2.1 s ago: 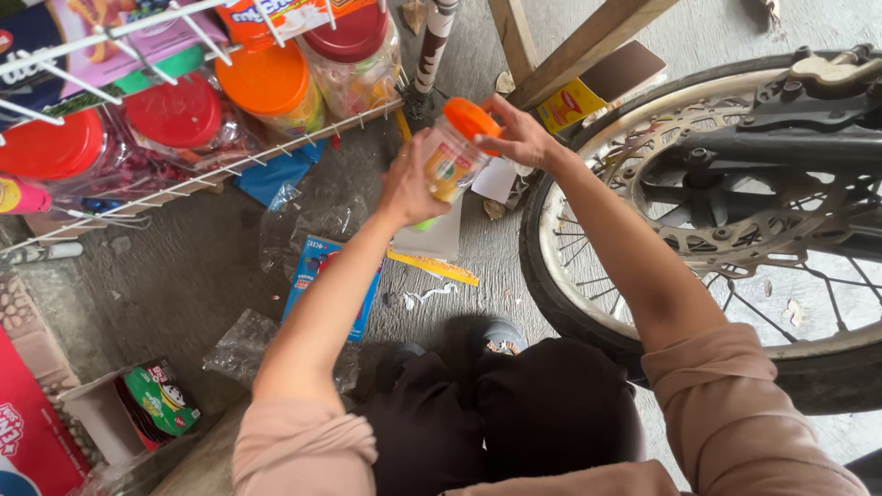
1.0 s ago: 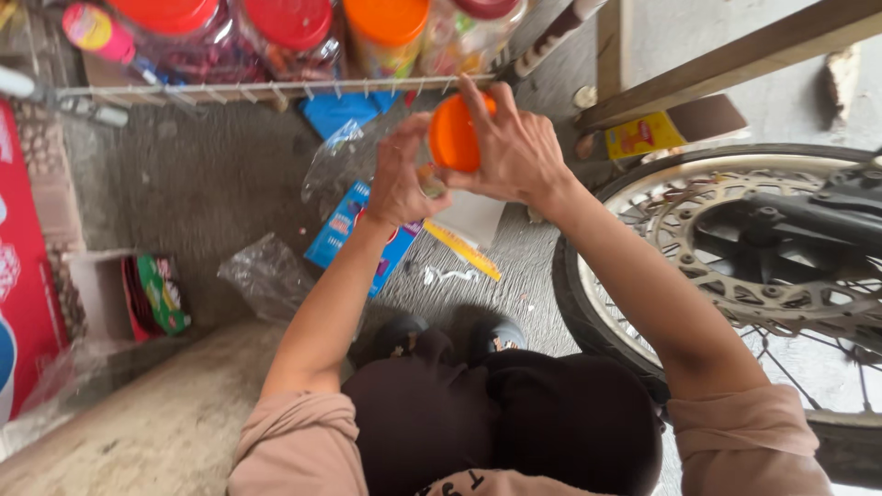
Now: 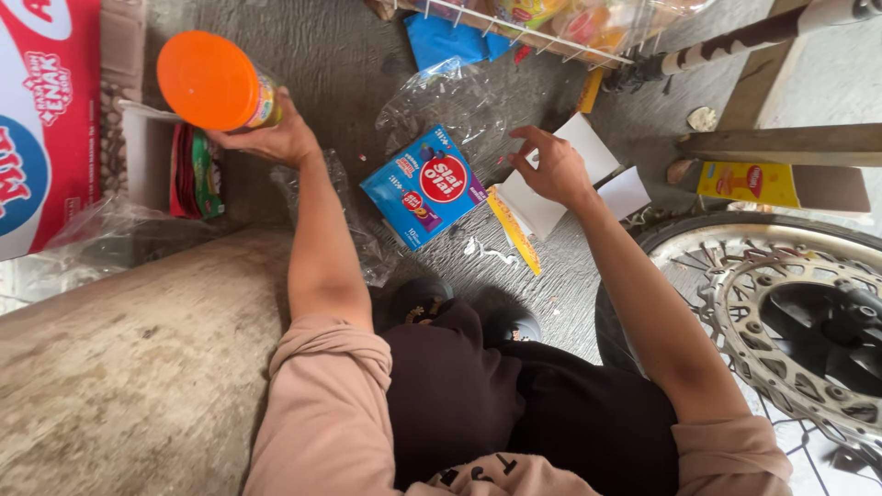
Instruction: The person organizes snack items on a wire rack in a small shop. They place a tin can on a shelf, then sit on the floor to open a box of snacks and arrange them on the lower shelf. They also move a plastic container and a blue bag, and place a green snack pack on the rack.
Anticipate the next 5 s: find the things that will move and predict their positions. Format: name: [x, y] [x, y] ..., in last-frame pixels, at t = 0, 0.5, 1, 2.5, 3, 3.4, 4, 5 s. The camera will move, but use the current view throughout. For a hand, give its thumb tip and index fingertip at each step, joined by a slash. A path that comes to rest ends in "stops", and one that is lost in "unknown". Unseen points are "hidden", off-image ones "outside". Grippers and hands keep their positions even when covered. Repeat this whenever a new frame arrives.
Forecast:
plastic jar with orange lid: [220, 87] [243, 63] stops
blue plastic packet: [453, 41] [453, 41] [457, 49] [472, 86] [548, 116] [522, 141] outside outside
left hand: [280, 88]/[199, 125] [420, 90]/[404, 67] [453, 62]/[427, 18] [450, 113]/[452, 72] [540, 128]/[539, 115] [513, 141]/[516, 129] outside outside
right hand: [509, 157]/[512, 134] [515, 119]/[522, 94] [484, 46]/[518, 44] [488, 115]/[488, 122] [560, 125]/[560, 145] [584, 163]/[589, 149] outside outside

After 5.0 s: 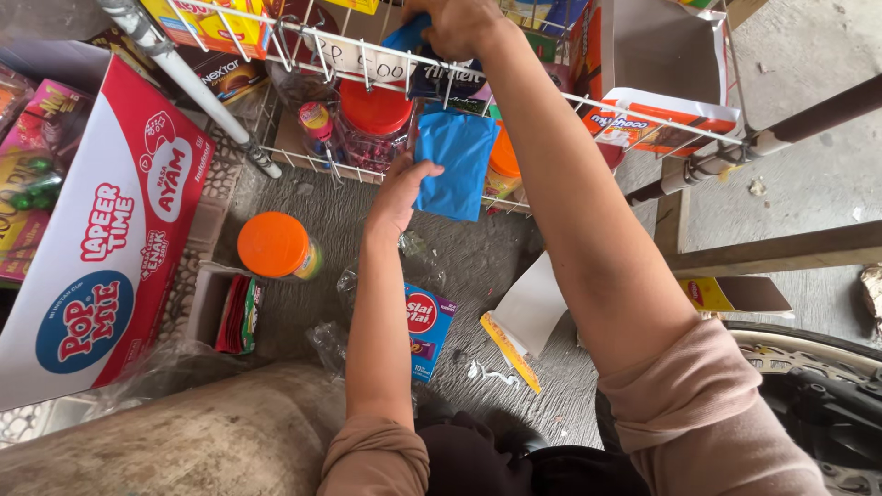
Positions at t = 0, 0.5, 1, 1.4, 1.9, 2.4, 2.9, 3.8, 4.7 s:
blue plastic packet: [453, 164] [462, 170] [498, 185] [505, 234] [406, 322] [372, 308] stops
blue plastic packet: [407, 36] [465, 52] [548, 76] [510, 207] [410, 316] [379, 306] stops
yellow Nabati wafer box: [714, 293] [714, 293] [714, 293] [714, 293] [714, 293] [714, 293] [744, 326] [570, 321] [513, 293]
left hand: [436, 168]/[440, 158] [447, 176]/[452, 165] [480, 179]/[493, 160] [515, 217]/[505, 184] [400, 320]/[397, 300] [489, 309]/[498, 283] [532, 364]/[560, 341] [508, 280]/[506, 289] [483, 268]/[478, 253]

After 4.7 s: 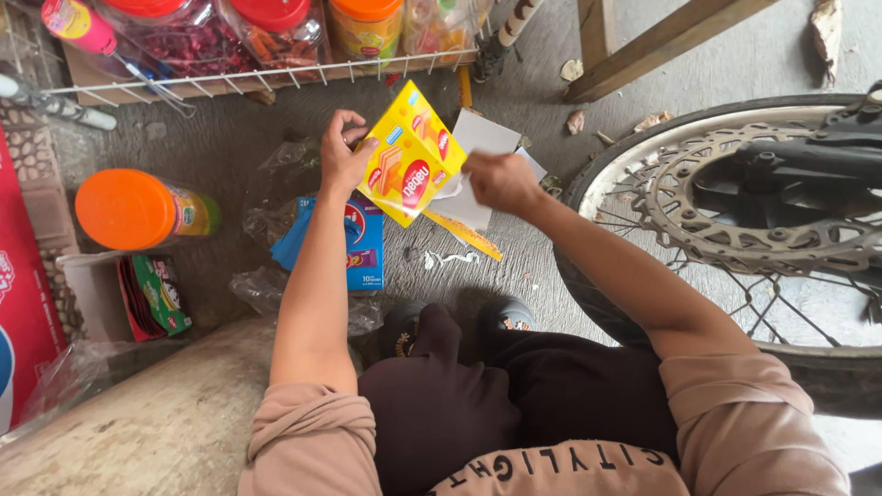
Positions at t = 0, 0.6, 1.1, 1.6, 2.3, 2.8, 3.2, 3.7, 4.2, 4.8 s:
yellow Nabati wafer box: [409, 154] [408, 205] [390, 115] stops
green box of Korean seaweed packs: [138, 296] [138, 296] [138, 296] [120, 312] [85, 309] [2, 267] outside hidden hidden hidden
left hand: [372, 143]/[359, 127] [384, 153]/[369, 144] [186, 217]/[191, 225] [112, 300]/[171, 302] [83, 296]/[109, 284] outside outside unknown
right hand: [473, 173]/[463, 173] [416, 179]/[409, 155] [316, 172]/[298, 149] [258, 212]/[237, 196] [255, 162]/[232, 144] [57, 57]/[17, 32] unknown

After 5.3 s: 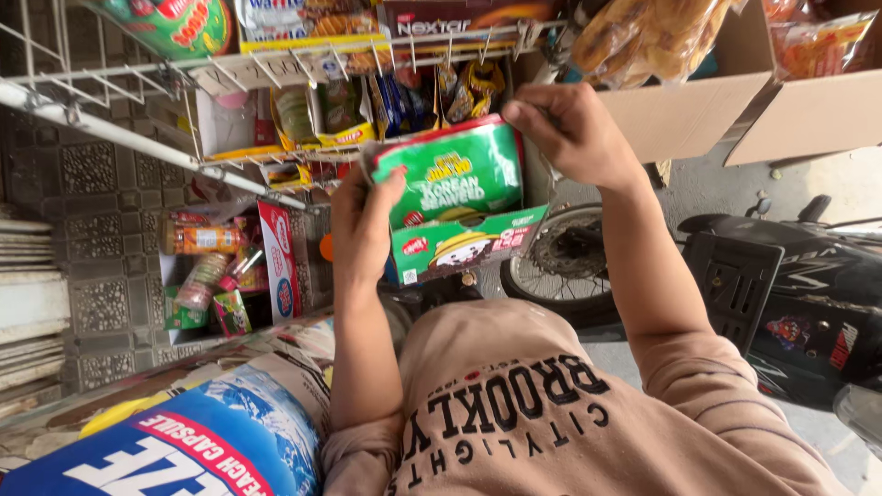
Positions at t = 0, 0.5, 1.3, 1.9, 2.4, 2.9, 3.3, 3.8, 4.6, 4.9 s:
green box of Korean seaweed packs: [456, 197] [430, 150] [356, 158] [379, 133] [386, 127] [379, 119] [393, 121] [401, 122] [394, 124] [405, 120]
green-labelled jar with gold lid: [172, 22] [172, 22] [172, 22] [172, 22] [122, 28] outside outside outside outside outside
crumpled clear plastic scrap: hidden [581, 102] [477, 130] [442, 71] [447, 69] [446, 62] [461, 65] [468, 69] [462, 71] [470, 69]
left hand: [395, 175]/[401, 164] [350, 158]/[359, 152] [276, 182]/[279, 171] [231, 75]/[93, 84] outside/[61, 1] [190, 4]/outside [194, 25]/outside [187, 43]/outside outside/[97, 9] [178, 9]/outside
right hand: [511, 107]/[523, 131] [610, 118]/[627, 108] [488, 108]/[471, 85] [437, 100]/[434, 90] [444, 97]/[438, 83] [443, 89]/[440, 83] [454, 92]/[451, 83] [460, 94]/[457, 86] stops

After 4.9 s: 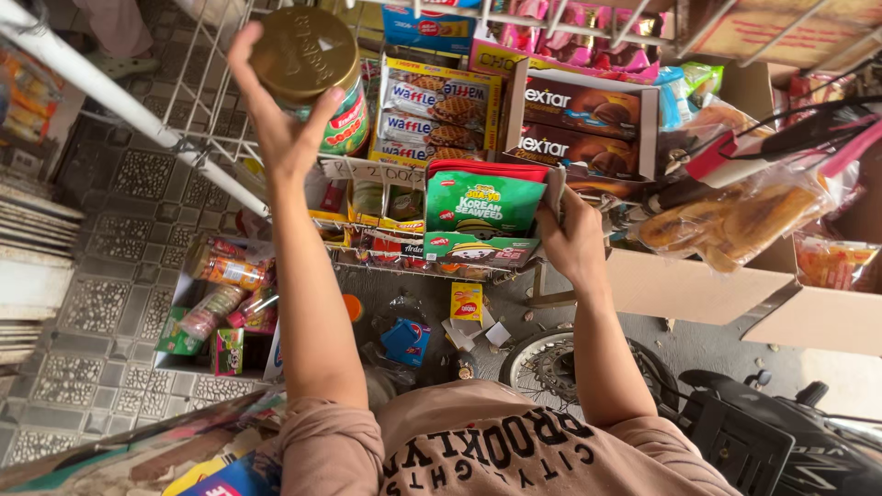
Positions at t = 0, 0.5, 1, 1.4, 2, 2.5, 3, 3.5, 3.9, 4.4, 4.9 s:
green box of Korean seaweed packs: [485, 215] [484, 215] [481, 219] [481, 220] [482, 221] [481, 223] [484, 222] [435, 150] [321, 84] [299, 126] [294, 131]
green-labelled jar with gold lid: [314, 77] [307, 81] [304, 86] [304, 87] [303, 96] [295, 93] [297, 90] [245, 98] [147, 93] [162, 102] [169, 118]
crumpled clear plastic scrap: [555, 189] [551, 191] [549, 195] [548, 195] [547, 196] [546, 199] [549, 200] [509, 134] [391, 136] hidden hidden
left hand: [338, 95]/[255, 32] [328, 93]/[265, 60] [332, 102]/[267, 67] [324, 108]/[264, 71] [328, 110]/[279, 64] [332, 111]/[228, 49] [328, 106]/[200, 74] [301, 121]/[166, 109] [198, 93]/[65, 103] [199, 106]/[79, 125] [254, 145]/[195, 161]
right hand: [543, 208]/[540, 201] [540, 210]/[537, 199] [540, 212]/[536, 203] [535, 214]/[534, 205] [536, 214]/[531, 204] [535, 216]/[532, 210] [538, 217]/[534, 215] [498, 152]/[489, 136] [383, 87]/[378, 57] [344, 123]/[351, 83] [335, 150]/[350, 92]

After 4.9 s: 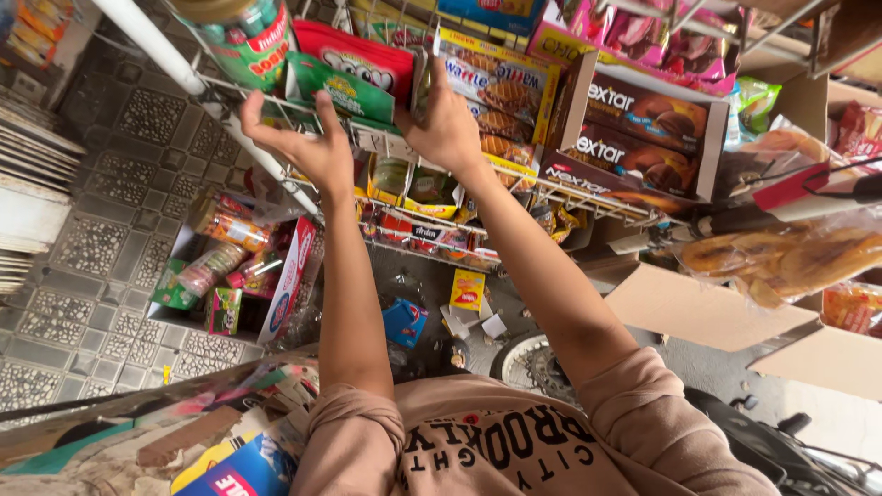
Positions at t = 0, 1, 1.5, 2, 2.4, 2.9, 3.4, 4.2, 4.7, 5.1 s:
green box of Korean seaweed packs: [350, 80] [364, 132] hidden hidden hidden hidden hidden hidden hidden hidden
crumpled clear plastic scrap: hidden [491, 349] [525, 439] [505, 471] [446, 460] [453, 426] [473, 381] hidden hidden hidden
left hand: [324, 88]/[257, 92] [498, 351]/[478, 339] [505, 426]/[492, 412] [480, 451]/[473, 441] [436, 445]/[430, 434] [444, 411]/[438, 402] [469, 370]/[464, 362] [461, 238]/[455, 231] [465, 207]/[466, 196] [467, 205]/[466, 199]
right hand: [402, 112]/[433, 54] [506, 343]/[521, 330] [521, 436]/[536, 421] [500, 462]/[506, 442] [440, 474]/[445, 451] [445, 431]/[449, 414] [471, 375]/[471, 366] [470, 242]/[472, 227] [472, 201]/[472, 196] [463, 202]/[466, 193]

